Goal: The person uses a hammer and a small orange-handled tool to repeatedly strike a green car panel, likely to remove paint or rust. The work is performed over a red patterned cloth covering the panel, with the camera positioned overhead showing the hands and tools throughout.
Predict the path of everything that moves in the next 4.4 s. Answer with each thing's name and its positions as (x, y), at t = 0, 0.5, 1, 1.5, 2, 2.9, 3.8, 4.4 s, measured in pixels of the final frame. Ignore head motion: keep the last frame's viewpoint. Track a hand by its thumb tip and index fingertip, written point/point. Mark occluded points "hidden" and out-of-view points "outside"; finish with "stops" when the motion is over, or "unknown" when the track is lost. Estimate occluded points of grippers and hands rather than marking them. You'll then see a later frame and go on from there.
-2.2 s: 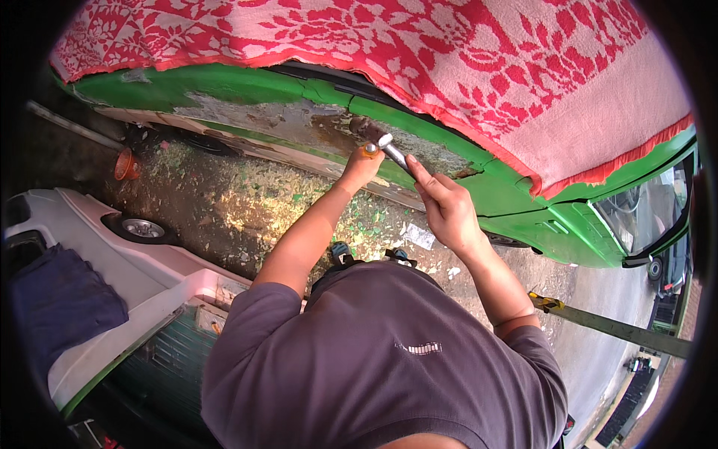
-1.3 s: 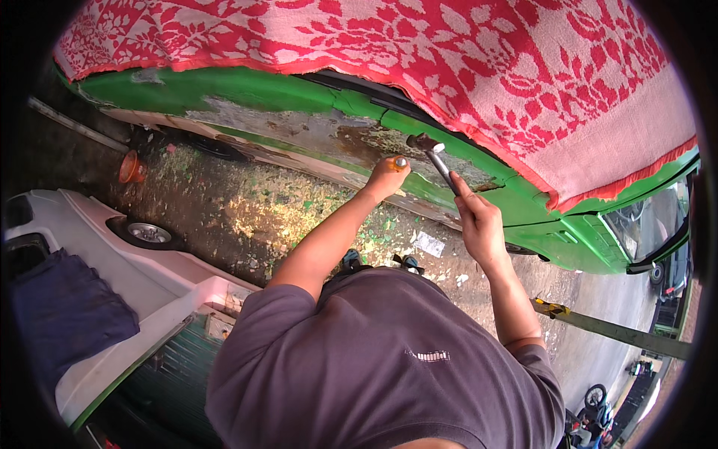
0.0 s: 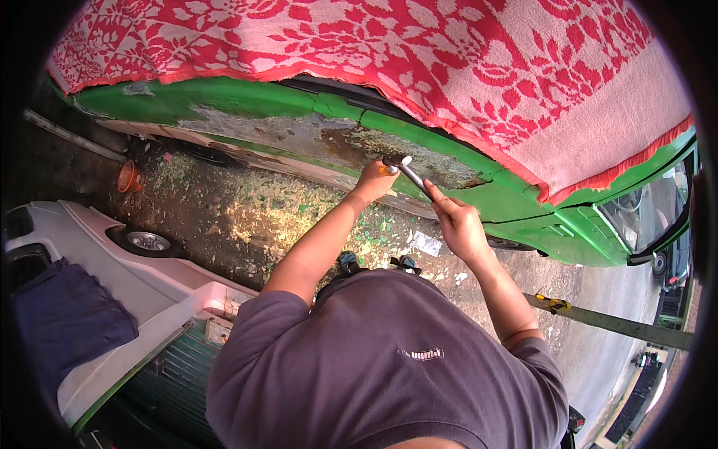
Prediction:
metal hammer: (414, 177) (445, 179) (421, 187) (431, 182) (443, 190) (421, 179) (441, 169) (463, 181)
orange-handled chisel: (388, 169) (384, 167) (387, 171) (388, 173) (385, 169) (388, 168) (373, 160) (359, 197)
left hand: (399, 167)/(394, 170) (396, 167)/(391, 171) (398, 167)/(393, 173) (399, 170)/(394, 172) (397, 168)/(393, 171) (400, 169)/(395, 173) (389, 164)/(383, 173) (378, 182)/(375, 188)
right hand: (438, 207)/(428, 182) (448, 205)/(442, 179) (447, 216)/(440, 189) (447, 211)/(442, 183) (445, 215)/(444, 187) (445, 211)/(438, 187) (450, 202)/(449, 175) (469, 211)/(471, 188)

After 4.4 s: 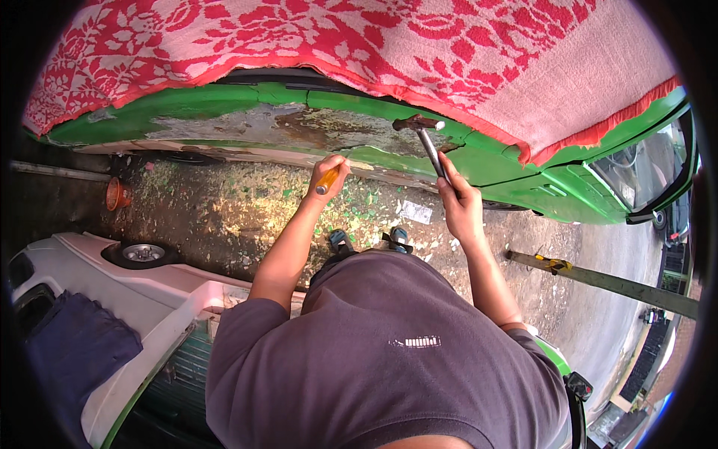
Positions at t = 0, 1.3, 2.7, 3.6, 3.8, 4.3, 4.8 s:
metal hammer: (431, 149) (394, 152) (339, 147) (339, 143) (351, 129) (352, 143) (353, 137)
orange-handled chisel: (329, 178) (328, 153) (334, 149) (330, 139) (328, 137) (330, 133) (335, 135)
left hand: (346, 160)/(345, 167) (345, 143)/(346, 154) (354, 143)/(353, 151) (350, 136)/(351, 141) (347, 133)/(349, 148) (347, 132)/(347, 143) (352, 136)/(352, 144)
right hand: (440, 181)/(441, 156) (411, 186)/(409, 158) (381, 176)/(359, 150) (381, 167)/(363, 143) (388, 160)/(371, 138) (386, 172)/(367, 148) (391, 162)/(374, 138)

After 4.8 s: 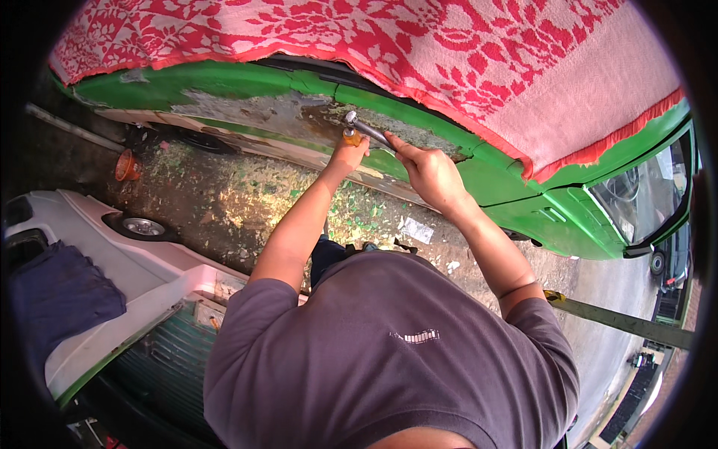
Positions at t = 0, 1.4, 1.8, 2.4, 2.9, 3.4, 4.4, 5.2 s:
metal hammer: (372, 132) (377, 124) (382, 132) (371, 145) (378, 134) (386, 137) (380, 155) (435, 140)
orange-handled chisel: (352, 138) (352, 141) (351, 140) (351, 147) (355, 142) (353, 142) (361, 157) (337, 149)
left hand: (369, 141)/(367, 149) (368, 140)/(366, 148) (369, 140)/(367, 146) (366, 144)/(366, 148) (371, 141)/(368, 148) (368, 145)/(369, 149) (368, 160)/(364, 167) (356, 139)/(357, 149)
right hand: (404, 160)/(392, 136) (406, 158)/(392, 131) (404, 162)/(389, 134) (401, 170)/(390, 146) (405, 164)/(391, 136) (406, 163)/(389, 135) (412, 172)/(399, 153) (448, 169)/(446, 147)

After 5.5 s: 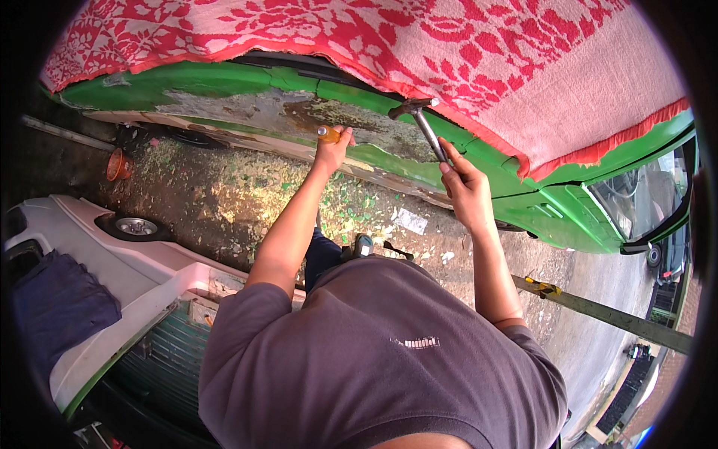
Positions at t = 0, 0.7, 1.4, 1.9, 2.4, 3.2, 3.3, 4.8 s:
metal hammer: (431, 136) (383, 110) (371, 131) (367, 136) (383, 116) (375, 133) (378, 133) (451, 168)
orange-handled chisel: (331, 135) (343, 132) (342, 132) (341, 135) (341, 135) (344, 140) stops
left hand: (351, 129)/(351, 140) (358, 129)/(356, 140) (356, 132)/(358, 139) (357, 133)/(358, 140) (358, 131)/(355, 137) (360, 137)/(357, 150) stops
right hand: (442, 168)/(441, 144) (408, 153)/(394, 119) (404, 162)/(390, 135) (406, 171)/(389, 142) (408, 156)/(394, 125) (407, 165)/(392, 136) (408, 162)/(393, 133) (453, 193)/(456, 172)

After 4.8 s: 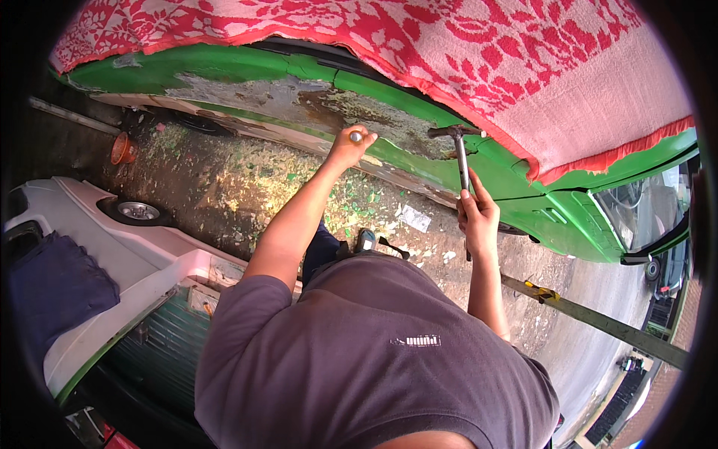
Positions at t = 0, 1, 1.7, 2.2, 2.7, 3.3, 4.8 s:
metal hammer: (462, 167) (453, 196) (459, 187) (475, 199) (464, 202) (450, 205) (460, 173)
orange-handled chisel: (357, 137) (346, 171) (329, 167) (334, 143) (338, 135) (364, 137) (339, 137)
left hand: (375, 135)/(366, 143) (367, 159)/(361, 160) (354, 150)/(356, 162) (357, 133)/(357, 148) (361, 129)/(357, 145) (377, 137)/(367, 148) (361, 133)/(352, 145)
right hand: (463, 192)/(467, 172) (444, 213)/(446, 225) (446, 199)/(445, 199) (463, 208)/(462, 219) (450, 212)/(451, 226) (440, 219)/(437, 220) (471, 198)/(465, 190)

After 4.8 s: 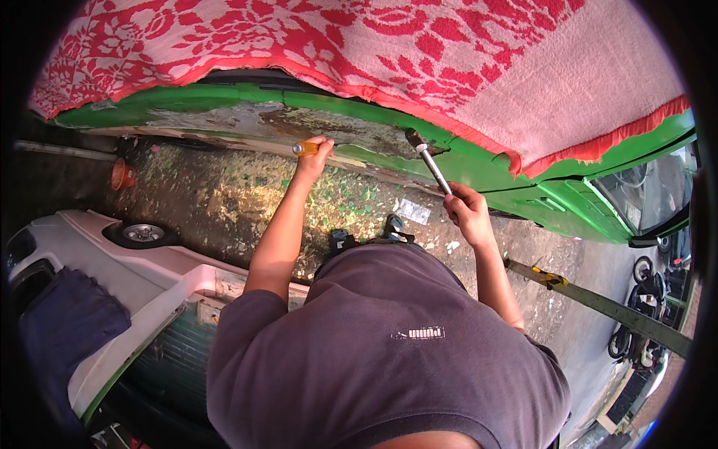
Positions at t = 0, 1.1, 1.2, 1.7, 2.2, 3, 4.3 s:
metal hammer: (435, 172) (408, 175) (407, 177) (413, 185) (415, 186) (413, 181) (348, 147)
orange-handled chisel: (310, 148) (343, 189) (343, 188) (343, 185) (330, 173) (325, 166) (321, 131)
left hand: (331, 140)/(325, 154) (357, 172)/(348, 177) (357, 170)/(349, 174) (356, 166)/(348, 172) (345, 158)/(337, 166) (344, 149)/(334, 159) (339, 130)/(336, 130)
right hand: (448, 198)/(444, 189) (422, 201)/(421, 188) (422, 203)/(421, 190) (424, 212)/(424, 198) (426, 214)/(426, 199) (425, 210)/(424, 196) (380, 189)/(371, 157)

